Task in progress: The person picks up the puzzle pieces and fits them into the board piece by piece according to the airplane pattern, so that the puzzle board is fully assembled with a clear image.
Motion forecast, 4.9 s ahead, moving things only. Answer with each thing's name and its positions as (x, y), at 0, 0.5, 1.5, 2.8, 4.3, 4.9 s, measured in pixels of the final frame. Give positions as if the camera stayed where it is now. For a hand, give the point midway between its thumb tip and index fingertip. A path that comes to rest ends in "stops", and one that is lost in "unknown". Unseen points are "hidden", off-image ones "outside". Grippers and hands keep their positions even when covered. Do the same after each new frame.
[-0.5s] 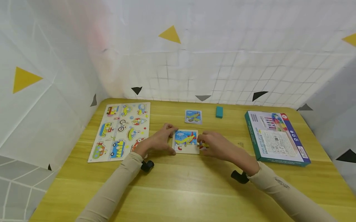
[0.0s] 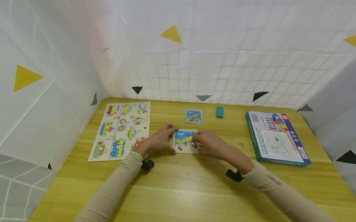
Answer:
red and yellow puzzle piece: (196, 144) (190, 145) (183, 147) stops
right hand: (199, 148) (193, 148) (186, 151) (186, 149) (229, 151) (234, 159)

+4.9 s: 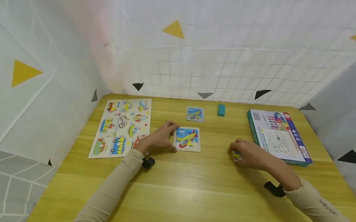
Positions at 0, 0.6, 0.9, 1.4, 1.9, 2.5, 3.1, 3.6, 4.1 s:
blue and yellow puzzle piece: (237, 155) (237, 155) (232, 153) (223, 148) (213, 144) (205, 143) (198, 143) (195, 143) (194, 144)
right hand: (235, 157) (237, 157) (233, 155) (223, 151) (213, 148) (206, 146) (199, 147) (197, 147) (196, 148)

